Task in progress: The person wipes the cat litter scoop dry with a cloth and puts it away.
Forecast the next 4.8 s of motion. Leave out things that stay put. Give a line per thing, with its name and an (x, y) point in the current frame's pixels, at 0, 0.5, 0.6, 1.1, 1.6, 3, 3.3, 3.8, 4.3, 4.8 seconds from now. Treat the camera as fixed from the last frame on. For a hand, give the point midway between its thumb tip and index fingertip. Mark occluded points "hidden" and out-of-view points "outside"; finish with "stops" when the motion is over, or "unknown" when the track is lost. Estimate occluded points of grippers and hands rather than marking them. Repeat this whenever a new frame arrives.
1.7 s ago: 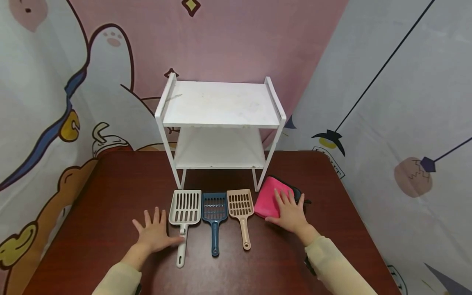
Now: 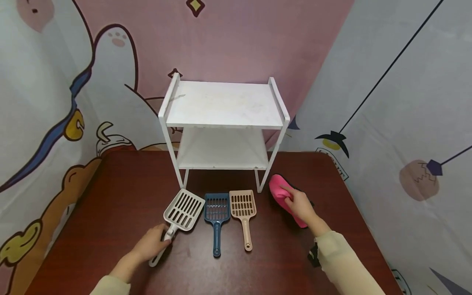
white litter scoop: (179, 217) (176, 219) (176, 219) (179, 214) (187, 210) (214, 205) (216, 208) (212, 211) (213, 210) (217, 210)
pink cloth with dark backing: (286, 199) (294, 200) (294, 200) (293, 198) (290, 199) (263, 198) (253, 209) (242, 220) (238, 223) (246, 226)
left hand: (174, 237) (169, 237) (168, 237) (169, 229) (177, 223) (204, 213) (208, 215) (213, 217) stops
right hand: (290, 193) (300, 185) (301, 184) (303, 179) (300, 178) (265, 177) (249, 188) (232, 200) (229, 205) (240, 210)

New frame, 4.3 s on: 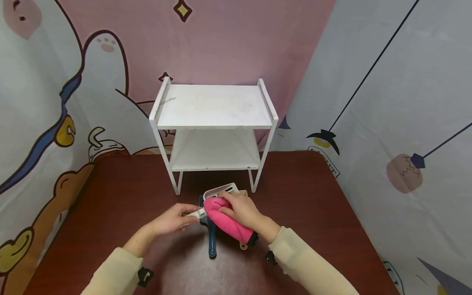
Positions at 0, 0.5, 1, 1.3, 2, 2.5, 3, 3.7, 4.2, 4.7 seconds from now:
white litter scoop: (206, 210) (210, 210) (208, 212) (213, 219) (217, 216) (211, 212) (204, 204) (206, 206) (210, 205) (206, 208)
pink cloth with dark backing: (230, 221) (238, 224) (258, 217) (248, 209) (238, 214) (250, 212) (259, 206) (234, 217) (245, 209) (239, 211)
left hand: (206, 217) (208, 217) (199, 219) (205, 223) (212, 220) (204, 217) (192, 215) (199, 221) (197, 226) (191, 222)
right hand: (222, 204) (233, 209) (253, 199) (248, 190) (240, 199) (255, 194) (265, 190) (239, 201) (251, 193) (243, 196)

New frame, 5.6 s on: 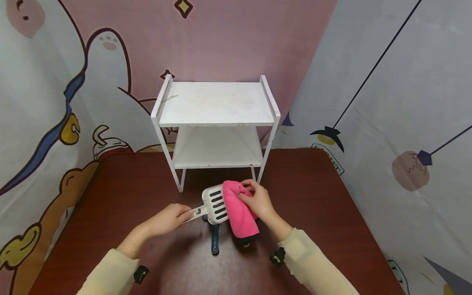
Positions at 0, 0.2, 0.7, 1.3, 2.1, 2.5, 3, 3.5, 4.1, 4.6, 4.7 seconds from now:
white litter scoop: (211, 206) (211, 205) (212, 207) (205, 202) (205, 205) (208, 204) (208, 193) (211, 175) (205, 145) (194, 118) (191, 114)
pink cloth with dark backing: (240, 210) (240, 207) (244, 210) (231, 215) (266, 215) (275, 211) (278, 211) stops
left hand: (196, 219) (197, 217) (196, 220) (193, 217) (186, 214) (189, 215) (187, 204) (186, 182) (178, 155) (171, 131) (170, 126)
right hand: (243, 190) (243, 185) (246, 191) (232, 202) (265, 194) (276, 188) (279, 189) stops

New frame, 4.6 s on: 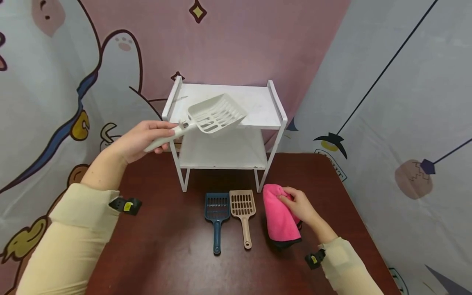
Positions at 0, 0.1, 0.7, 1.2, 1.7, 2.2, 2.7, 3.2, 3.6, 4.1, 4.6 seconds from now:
white litter scoop: (204, 119) (201, 115) (193, 110) (194, 109) (192, 103) (193, 99) (193, 98) (193, 98) (195, 95) stops
pink cloth with dark backing: (281, 215) (281, 215) (282, 217) (280, 218) (281, 219) (281, 221) (279, 218) (270, 207) (271, 207) stops
left hand: (182, 130) (181, 126) (179, 121) (186, 139) (189, 130) (195, 125) (201, 132) (201, 130) (206, 126) (203, 160) (211, 207)

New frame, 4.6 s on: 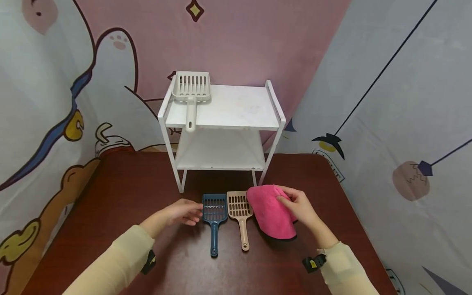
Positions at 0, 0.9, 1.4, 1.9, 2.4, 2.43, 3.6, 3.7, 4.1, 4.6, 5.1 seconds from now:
blue litter scoop: (215, 216) (215, 216) (210, 215) (202, 209) (217, 214) (218, 215) (219, 214) (218, 212) (215, 216) (227, 210) (222, 215)
pink cloth with dark backing: (271, 211) (272, 215) (274, 215) (274, 216) (264, 208) (262, 209) (245, 222) (243, 223) (244, 229) (257, 224) (268, 215)
left hand: (208, 208) (218, 235) (213, 233) (199, 224) (207, 224) (208, 224) (218, 222) (217, 221) (220, 221) (218, 218) (211, 224)
right hand: (280, 193) (281, 190) (281, 193) (279, 192) (272, 182) (270, 183) (240, 201) (238, 204) (234, 212) (247, 207) (259, 197)

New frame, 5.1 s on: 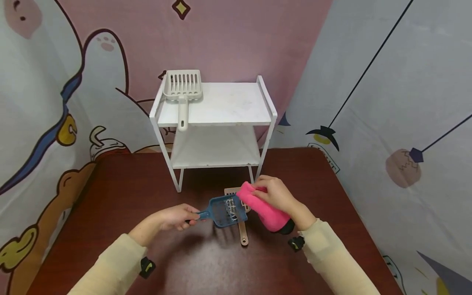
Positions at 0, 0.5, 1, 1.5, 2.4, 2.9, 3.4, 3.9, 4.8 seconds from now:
blue litter scoop: (219, 212) (224, 220) (225, 216) (221, 204) (223, 201) (221, 198) (221, 202) (223, 206) (224, 211)
pink cloth with dark backing: (265, 210) (246, 219) (254, 217) (274, 207) (253, 210) (264, 208) (249, 211) (253, 216) (255, 208)
left hand: (208, 221) (216, 223) (213, 221) (206, 211) (212, 213) (210, 205) (216, 205) (217, 207) (214, 212)
right hand: (255, 192) (233, 201) (244, 198) (268, 187) (246, 190) (259, 188) (242, 190) (245, 194) (247, 187)

